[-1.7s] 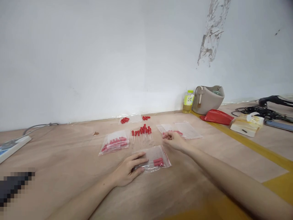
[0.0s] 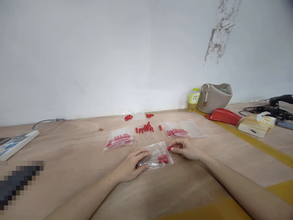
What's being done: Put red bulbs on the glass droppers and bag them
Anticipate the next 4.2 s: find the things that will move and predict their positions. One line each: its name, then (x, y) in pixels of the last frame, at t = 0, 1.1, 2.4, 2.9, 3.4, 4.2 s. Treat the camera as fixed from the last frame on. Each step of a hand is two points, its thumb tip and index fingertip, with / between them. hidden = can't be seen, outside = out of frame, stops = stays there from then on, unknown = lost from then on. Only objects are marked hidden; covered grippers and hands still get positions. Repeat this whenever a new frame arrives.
glass dropper with red bulb: (166, 151) (157, 156) hidden hidden hidden hidden
glass dropper with red bulb: (162, 132) (159, 131) (158, 151) (155, 150) stops
glass dropper with red bulb: hidden (154, 133) (154, 133) (154, 133) (152, 125) (171, 141)
left hand: (148, 166)/(153, 154) (147, 164)/(150, 159) (147, 165)/(152, 153) (147, 165)/(152, 156) (147, 166)/(151, 154) (147, 165)/(153, 154)
right hand: (170, 150)/(170, 148) (159, 132)/(160, 127) (166, 148)/(164, 150) (157, 131)/(157, 131) (150, 118)/(151, 121) (175, 134)/(177, 135)

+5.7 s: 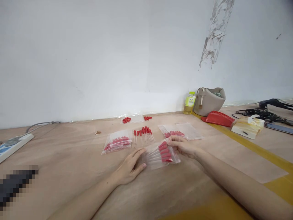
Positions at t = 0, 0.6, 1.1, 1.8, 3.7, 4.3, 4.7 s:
clear zip bag: (160, 155) (169, 132) stops
clear zip bag: (190, 130) (190, 130) (176, 137) (151, 149) (152, 167) (154, 165) (153, 164)
glass dropper with red bulb: hidden hidden hidden hidden (154, 131) (169, 147) (163, 157)
left hand: (144, 165)/(148, 150) (145, 166)/(149, 153) (144, 166)/(149, 156) (137, 151)/(133, 141) (147, 176)/(151, 163) (147, 177)/(153, 161) (147, 176)/(152, 158)
right hand: (167, 143)/(170, 144) (176, 129)/(182, 131) unknown

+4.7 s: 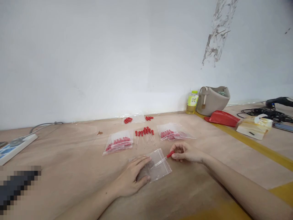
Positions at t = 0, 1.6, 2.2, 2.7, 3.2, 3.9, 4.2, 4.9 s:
glass dropper with red bulb: (165, 159) (157, 166) (157, 166) (157, 166) (157, 166) hidden hidden hidden
glass dropper with red bulb: (154, 137) hidden (181, 137) (174, 147) (163, 161) (157, 163) hidden hidden
glass dropper with red bulb: hidden hidden hidden hidden (151, 135) (151, 135) (157, 137) (177, 145)
left hand: (149, 178)/(153, 159) (144, 173)/(151, 167) (144, 173)/(152, 166) (144, 173)/(151, 163) (144, 173)/(149, 158) (144, 171)/(150, 167) (142, 168)/(149, 164) (143, 170)/(151, 163)

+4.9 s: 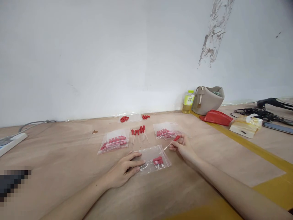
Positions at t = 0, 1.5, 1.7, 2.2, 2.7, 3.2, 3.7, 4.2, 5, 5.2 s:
glass dropper with red bulb: (172, 144) (152, 159) (152, 159) hidden hidden hidden hidden hidden hidden hidden
glass dropper with red bulb: hidden (148, 129) (164, 130) (163, 147) (154, 154) (148, 153) stops
glass dropper with red bulb: hidden hidden hidden hidden hidden (146, 134) (146, 134) (174, 136) (165, 145) (161, 149)
left hand: (138, 169)/(146, 162) (139, 170)/(146, 161) (139, 170)/(146, 160) (139, 169)/(145, 156) (140, 169)/(145, 156) (140, 169)/(146, 160) (139, 171)/(146, 159) stops
right hand: (171, 141)/(177, 137) (151, 124)/(149, 122) (166, 126)/(167, 119) (169, 142)/(171, 139) (162, 151)/(162, 151) (163, 146)/(162, 147) (146, 136)/(147, 128) (174, 134)/(177, 125) (168, 143)/(171, 138) (165, 148)/(166, 145)

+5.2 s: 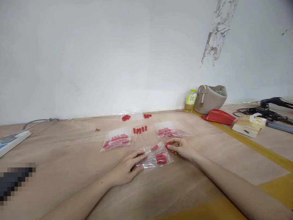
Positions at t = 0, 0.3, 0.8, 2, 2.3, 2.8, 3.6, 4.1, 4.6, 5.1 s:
clear zip bag: (155, 156) (155, 157) (157, 159) (164, 129) stops
clear zip bag: hidden hidden hidden hidden hidden (185, 131) (158, 165) (151, 176) (147, 164) (152, 160)
glass dropper with red bulb: (164, 147) (157, 150) hidden hidden hidden hidden hidden hidden hidden hidden
glass dropper with red bulb: hidden hidden hidden (148, 132) (148, 132) (148, 132) (148, 132) (148, 132) (148, 132) (154, 129)
left hand: (142, 167)/(149, 156) (142, 167)/(148, 154) (142, 168)/(150, 155) (142, 166)/(146, 153) (142, 166)/(146, 153) (141, 166)/(146, 154) (136, 154)/(140, 146) (146, 175)/(152, 157) (139, 163)/(142, 163) (142, 169)/(149, 157)
right hand: (167, 147)/(168, 144) (164, 148)/(163, 145) (162, 149)/(163, 147) (163, 129)/(166, 130) (172, 128)/(175, 124) (181, 134)/(176, 132) (152, 154)/(149, 149) (151, 153)/(150, 155) (149, 133)/(148, 132) (155, 131)/(157, 120)

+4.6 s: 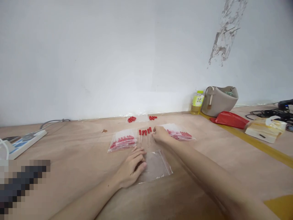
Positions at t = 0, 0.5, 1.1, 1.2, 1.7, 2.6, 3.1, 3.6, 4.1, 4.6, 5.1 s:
clear zip bag: (154, 166) (159, 162) (159, 162) (159, 162) (160, 161) (158, 159) (160, 159) (160, 158) (161, 158) stops
glass dropper with red bulb: (152, 134) (162, 131) (177, 145) (176, 146) (169, 158) (166, 156) (164, 160) (164, 161) stops
glass dropper with red bulb: hidden (150, 135) (150, 135) (150, 135) (150, 135) (150, 135) (150, 135) (150, 135) (150, 135) (150, 135) (156, 131)
left hand: (145, 165)/(148, 165) (149, 171)/(156, 159) (151, 169)/(157, 158) (151, 168)/(157, 158) (152, 169)/(157, 156) (152, 168)/(157, 154) (151, 172)/(155, 161) (152, 172)/(154, 160) (151, 170)/(155, 160) stops
right hand: (155, 135)/(154, 134) (162, 133)/(163, 122) (177, 142)/(181, 137) (178, 141)/(181, 139) (177, 157)/(179, 155) (172, 157)/(172, 152) (172, 155)/(171, 157) (172, 158)/(173, 157) (175, 156)/(175, 150) (160, 137)/(158, 136) (158, 128)/(157, 121)

